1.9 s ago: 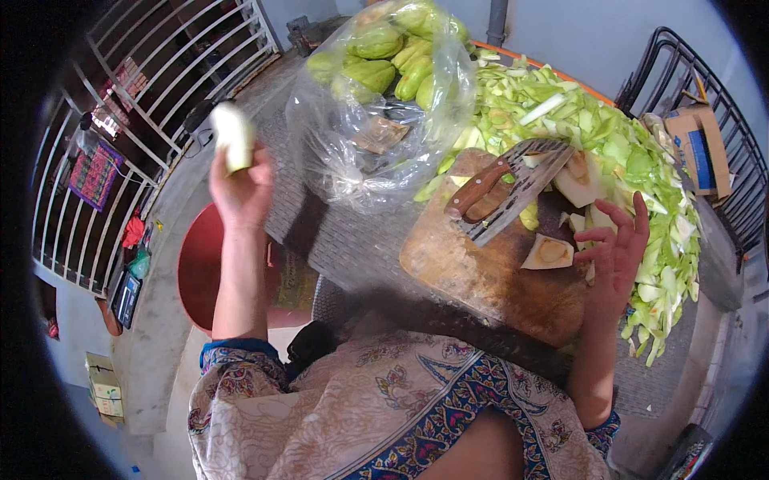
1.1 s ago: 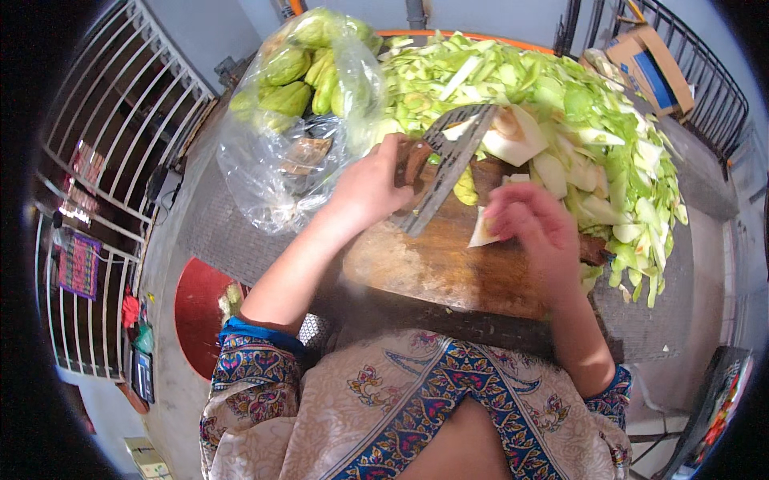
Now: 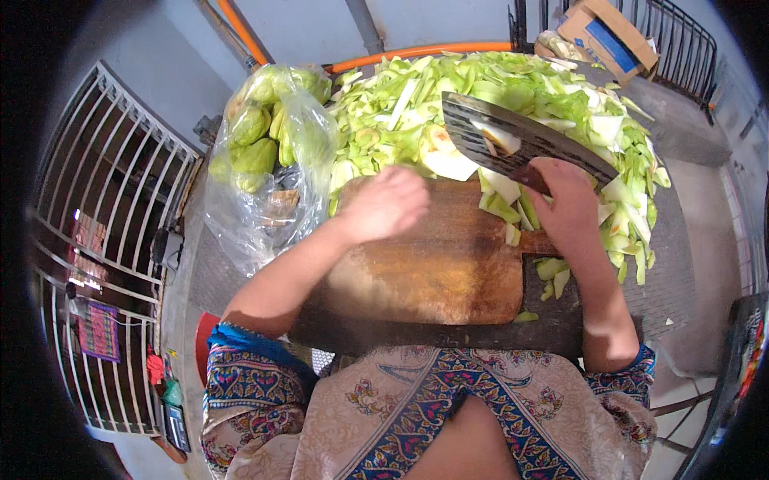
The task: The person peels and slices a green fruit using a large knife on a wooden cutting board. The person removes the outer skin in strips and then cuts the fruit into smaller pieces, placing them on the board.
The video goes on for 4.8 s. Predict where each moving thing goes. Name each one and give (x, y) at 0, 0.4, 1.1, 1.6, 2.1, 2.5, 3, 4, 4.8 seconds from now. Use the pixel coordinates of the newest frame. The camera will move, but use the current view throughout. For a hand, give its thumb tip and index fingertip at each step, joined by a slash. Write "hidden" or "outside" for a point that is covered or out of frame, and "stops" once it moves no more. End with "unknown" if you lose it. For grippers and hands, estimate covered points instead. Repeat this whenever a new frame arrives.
large cleaver with wooden handle: (519, 142) (536, 168) (491, 115) (520, 90) (515, 116) (483, 129) (488, 125) (468, 145) (397, 264)
large chayote half with seed: (447, 154) (447, 154) (447, 154) (466, 146) (457, 189) (445, 182) (460, 170) (436, 212) (425, 189)
small angular chayote offcut with seed: (370, 185) (354, 168) stops
left hand: (418, 213)/(423, 202) (487, 181)/(501, 159) (429, 143)/(432, 127) (466, 154)/(433, 121) (454, 198)/(445, 148) (440, 187)/(435, 155) (397, 110)/(372, 86) (429, 249)/(432, 173) (431, 213)/(414, 163)
right hand: (533, 192)/(536, 163) (514, 219)/(519, 190) (512, 167)/(512, 136) (520, 159)/(533, 137) (516, 176)/(524, 161) (496, 195)/(506, 174) (499, 190)/(509, 177) (488, 202)/(499, 193) (434, 311)/(463, 278)

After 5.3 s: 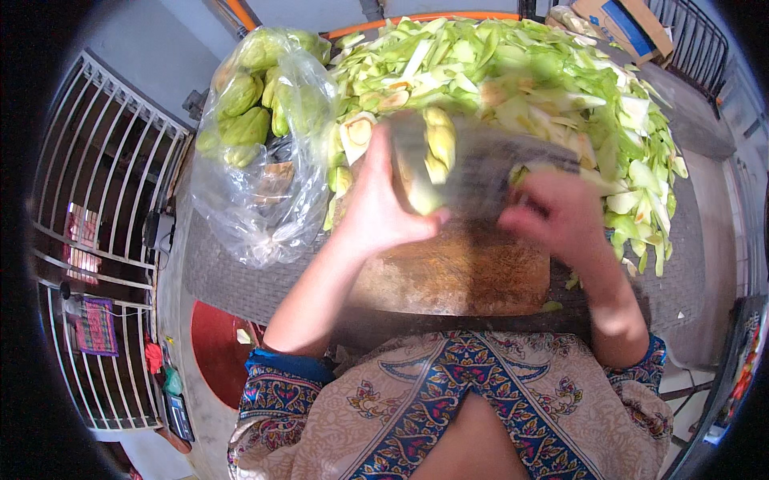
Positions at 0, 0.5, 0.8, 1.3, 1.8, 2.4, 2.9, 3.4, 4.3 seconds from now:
large cleaver with wooden handle: (481, 168) (529, 101) (485, 142) (455, 197) (533, 101) (512, 113) (486, 135) (412, 264) (418, 283)
large chayote half with seed: (423, 180) (393, 151) (401, 157) (430, 138) (408, 151) (344, 137) (411, 157) (441, 172) (450, 182)
left hand: (443, 187)/(403, 113) (331, 132)/(420, 104) (374, 154)/(419, 129) (423, 194)/(436, 144) (366, 135)/(429, 116) (331, 122)/(382, 105) (354, 124)/(435, 123) (467, 210)/(450, 137) (473, 219)/(453, 140)
right hand: (496, 221)/(529, 208) (553, 158)/(568, 169) (511, 221)/(538, 203) (487, 265)/(522, 230) (555, 146)/(569, 165) (540, 161)/(557, 179) (514, 204)/(541, 202) (454, 315)/(488, 279) (460, 331)/(477, 289)

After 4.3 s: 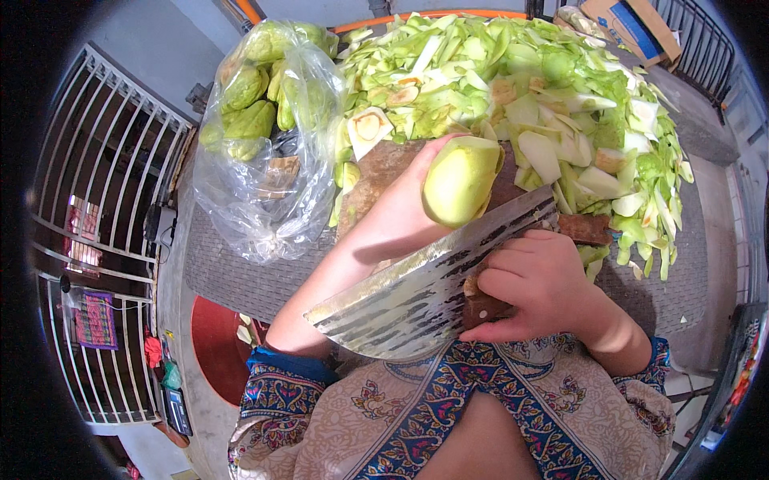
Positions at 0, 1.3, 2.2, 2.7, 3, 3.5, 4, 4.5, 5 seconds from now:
large cleaver with wooden handle: (427, 282) (450, 224) (490, 170) (517, 121) (442, 214) (453, 201) (542, 107) (438, 229) (445, 223)
large chayote half with seed: (461, 180) (456, 152) (417, 186) (451, 163) (442, 138) (450, 134) (403, 137) (418, 132) (421, 133)
left hand: (484, 218)/(464, 137) (440, 154)/(453, 124) (473, 221)/(456, 134) (469, 211)/(431, 120) (454, 169)/(418, 110) (456, 181)/(434, 116) (445, 191)/(383, 95) (399, 140)/(438, 121) (396, 146)/(451, 112)
right hand: (468, 332)/(486, 290) (479, 284)/(522, 254) (505, 242)/(540, 221) (530, 209)/(557, 203) (488, 278)/(533, 252) (492, 275)/(537, 248) (549, 168)/(568, 169) (483, 291)/(522, 255) (482, 293)/(527, 259)

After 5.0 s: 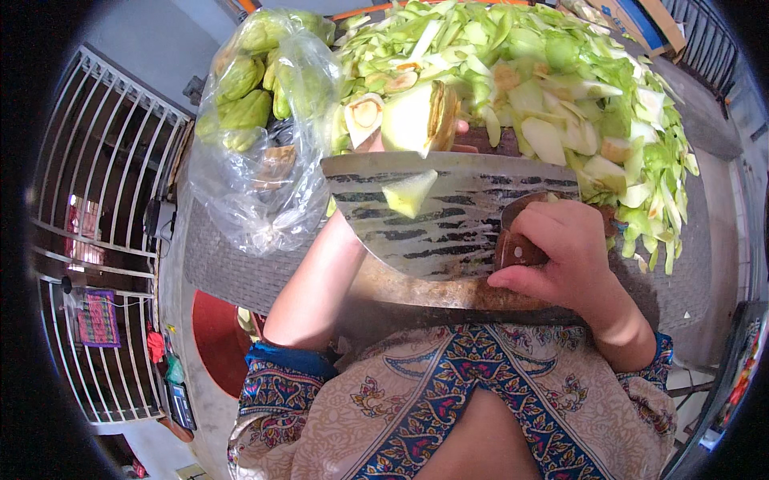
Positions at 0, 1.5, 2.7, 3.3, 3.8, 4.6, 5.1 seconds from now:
large cleaver with wooden handle: (445, 212) (456, 198) (511, 149) (463, 215) (481, 169) (571, 56) (466, 81)
large chayote half with seed: (419, 119) (447, 127) (430, 200) (433, 132) (430, 201) (431, 132) (383, 118)
left hand: (392, 132)/(451, 97) (443, 216)/(455, 157) (417, 245)/(466, 147) (413, 156)/(435, 126) (410, 170)/(435, 135) (422, 150)/(435, 109) (370, 108)/(381, 88)
right hand: (484, 286)/(531, 250) (490, 271)/(548, 238) (534, 218)/(574, 197) (520, 277)/(550, 240) (525, 232)/(563, 197) (578, 103)/(589, 118) (516, 98)/(509, 100)

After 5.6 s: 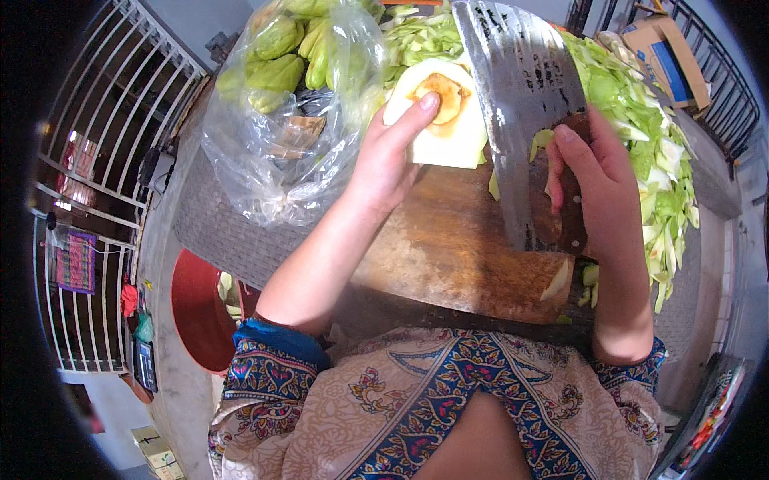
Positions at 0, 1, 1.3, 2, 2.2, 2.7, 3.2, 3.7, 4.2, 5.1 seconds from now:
large cleaver with wooden handle: (523, 106) (528, 132) (522, 131) (511, 123) (507, 116) (513, 114) (507, 122) (508, 123) (525, 118) (684, 59)
large chayote half with seed: (437, 114) (452, 141) (449, 140) (443, 132) (438, 127) (431, 126) (433, 132) (430, 133) (443, 134) (417, 118)
left hand: (434, 97)/(444, 81) (467, 134)/(467, 112) (464, 135)/(464, 115) (456, 117)/(460, 101) (450, 114)/(455, 99) (437, 126)/(438, 89) (450, 119)/(447, 91) (436, 106)/(428, 77) (475, 136)/(465, 99) (449, 162)/(428, 85)
right hand: (559, 129)/(545, 122) (569, 141)/(574, 162) (562, 143)/(568, 165) (542, 139)/(538, 151) (534, 144)/(528, 153) (527, 166)/(521, 162) (528, 152)/(520, 165) (520, 161)/(505, 174) (529, 180)/(519, 171) (640, 143)/(674, 75)

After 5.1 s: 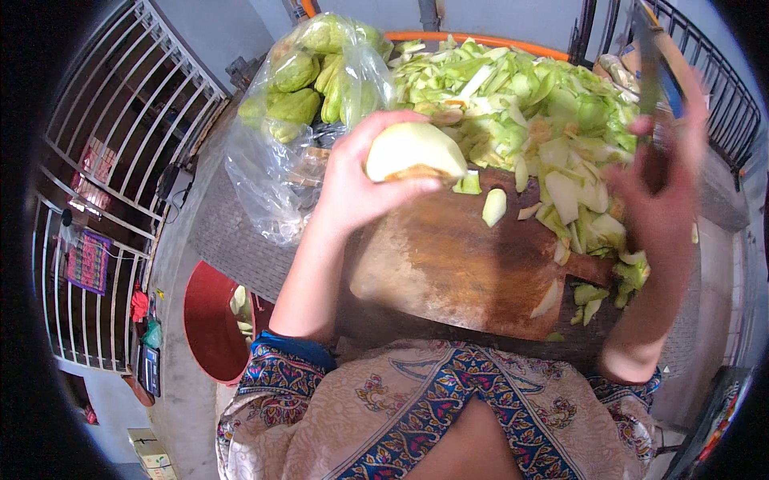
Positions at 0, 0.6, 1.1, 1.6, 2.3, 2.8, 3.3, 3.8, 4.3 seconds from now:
large cleaver with wooden handle: (649, 78) (494, 108) (333, 105) (383, 157) (414, 187) (437, 180) (451, 163) (455, 155) (457, 171)
large chayote half with seed: (415, 155) (452, 231) (490, 191) (487, 207) (496, 224) (500, 219) (503, 203) (497, 206) (502, 200)
left hand: (442, 192)/(424, 126) (396, 175)/(447, 149) (314, 178)/(324, 149) (334, 191)/(350, 189) (363, 227)/(377, 207) (396, 192)/(408, 181) (423, 181)/(431, 171) (425, 183)/(429, 155) (432, 167)/(439, 150)
right hand: (608, 164)/(641, 95) (449, 270)/(452, 195) (490, 197)/(485, 144) (482, 209)/(483, 155) (473, 262)/(477, 186) (478, 229)/(478, 193) (495, 187)/(488, 174) (477, 208)/(482, 175) (485, 207)/(485, 184)

